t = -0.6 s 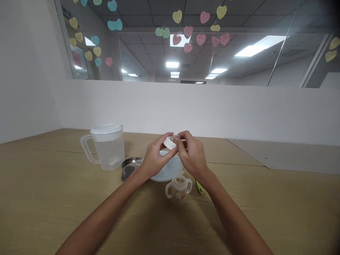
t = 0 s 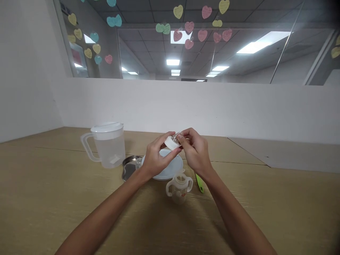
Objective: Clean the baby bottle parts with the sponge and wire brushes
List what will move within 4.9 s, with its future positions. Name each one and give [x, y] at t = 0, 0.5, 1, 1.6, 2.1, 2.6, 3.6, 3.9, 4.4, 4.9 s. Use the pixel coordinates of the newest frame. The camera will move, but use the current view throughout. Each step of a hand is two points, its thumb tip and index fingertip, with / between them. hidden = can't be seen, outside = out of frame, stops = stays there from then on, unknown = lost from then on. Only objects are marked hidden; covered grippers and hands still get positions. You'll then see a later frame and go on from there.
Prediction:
white bottle collar ring: [172, 144] [173, 145] [172, 145] [182, 168] [182, 174] [181, 176] [182, 177] [182, 177] [181, 176] [182, 180]
clear silicone nipple: [175, 137] [176, 139] [177, 139] [182, 162] [182, 167] [182, 170] [182, 170] hidden hidden hidden
left hand: [180, 150]/[176, 133] [179, 152]/[177, 136] [180, 150]/[176, 134] [181, 187]/[186, 155] [181, 193]/[187, 164] [180, 192]/[184, 169] [179, 192]/[182, 173] [180, 191]/[182, 172] [179, 192]/[184, 167] [179, 192]/[184, 168]
right hand: [178, 136]/[179, 138] [179, 135]/[181, 139] [178, 138]/[180, 141] [182, 158]/[180, 161] [184, 163]/[184, 167] [184, 169]/[182, 171] [184, 171]/[179, 169] [181, 167]/[180, 168] [181, 185]/[179, 175] [177, 173]/[177, 174]

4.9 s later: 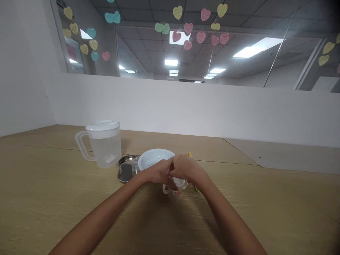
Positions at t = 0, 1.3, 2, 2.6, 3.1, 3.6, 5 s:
clear dome bottle cap: hidden [135, 168] [136, 166] [137, 149] [177, 162] [178, 167] [178, 170]
left hand: [175, 191]/[181, 168] [138, 157]/[135, 146] [132, 170]/[136, 163] [137, 154]/[136, 151] [175, 168]/[180, 152] [178, 175]/[182, 167] [178, 191]/[184, 164]
right hand: [174, 173]/[174, 174] [190, 173]/[196, 175] [190, 176]/[193, 177] [190, 175]/[194, 178] [188, 173]/[194, 175] [178, 165]/[189, 168] [175, 172]/[187, 174]

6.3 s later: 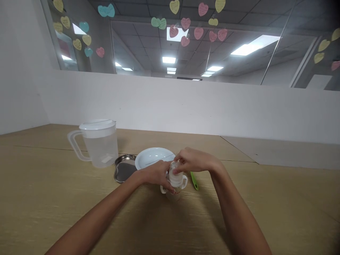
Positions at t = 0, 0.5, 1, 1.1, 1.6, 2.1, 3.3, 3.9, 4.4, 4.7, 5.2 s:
white bottle collar ring: [176, 177] [176, 177] [176, 177] [176, 177] [176, 177] [176, 177] [173, 178] [173, 179] [173, 178] [174, 177] [179, 158]
clear silicone nipple: [176, 171] [176, 171] [176, 171] [176, 171] [176, 171] [176, 171] [174, 172] [173, 174] [174, 173] [174, 172] [181, 151]
clear dome bottle cap: [176, 169] [181, 164] [170, 157] [170, 159] hidden hidden hidden hidden hidden hidden hidden
left hand: [176, 194]/[178, 174] [175, 194]/[178, 177] [171, 198]/[170, 182] stops
right hand: [174, 172]/[182, 172] [185, 173]/[178, 167] [176, 159]/[172, 150] [173, 162]/[169, 153] [170, 170]/[163, 165] [169, 162]/[165, 158] [175, 179]/[172, 173] [179, 169]/[172, 173] [176, 170]/[170, 172] [176, 168]/[171, 171] [183, 148]/[177, 147]

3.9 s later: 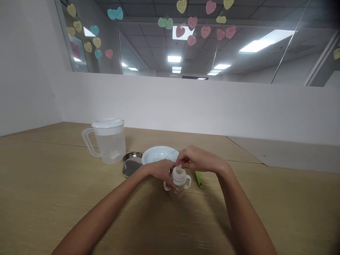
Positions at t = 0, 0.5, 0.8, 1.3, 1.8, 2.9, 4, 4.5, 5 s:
white bottle collar ring: [179, 174] [179, 173] [180, 172] [185, 154] [185, 138] [192, 133] [172, 143] stops
clear silicone nipple: [180, 169] [180, 168] [180, 167] [186, 148] [190, 133] [197, 130] [177, 140] [179, 137] [178, 141]
left hand: [177, 192]/[181, 177] [176, 192]/[181, 178] [175, 192]/[183, 175] [183, 171]/[186, 160] [180, 146]/[182, 147] [159, 154]/[156, 156] [179, 149]/[177, 135] [179, 147]/[176, 133] [179, 149]/[174, 131]
right hand: [184, 166]/[178, 170] [181, 167]/[176, 169] [181, 165]/[177, 167] [189, 146]/[183, 145] [194, 130]/[191, 130] [199, 125]/[198, 127] [179, 139]/[179, 139] [173, 137]/[180, 144] [173, 137]/[179, 150]

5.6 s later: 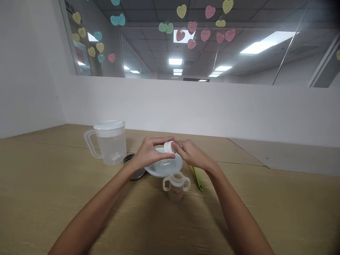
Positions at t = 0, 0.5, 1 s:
white bottle collar ring: [169, 147] [165, 150] [156, 151]
left hand: [175, 157]/[175, 139] [170, 160]/[172, 140] [162, 156]/[165, 146]
right hand: [172, 144]/[179, 155] [171, 148]/[178, 159] [174, 153]/[179, 156]

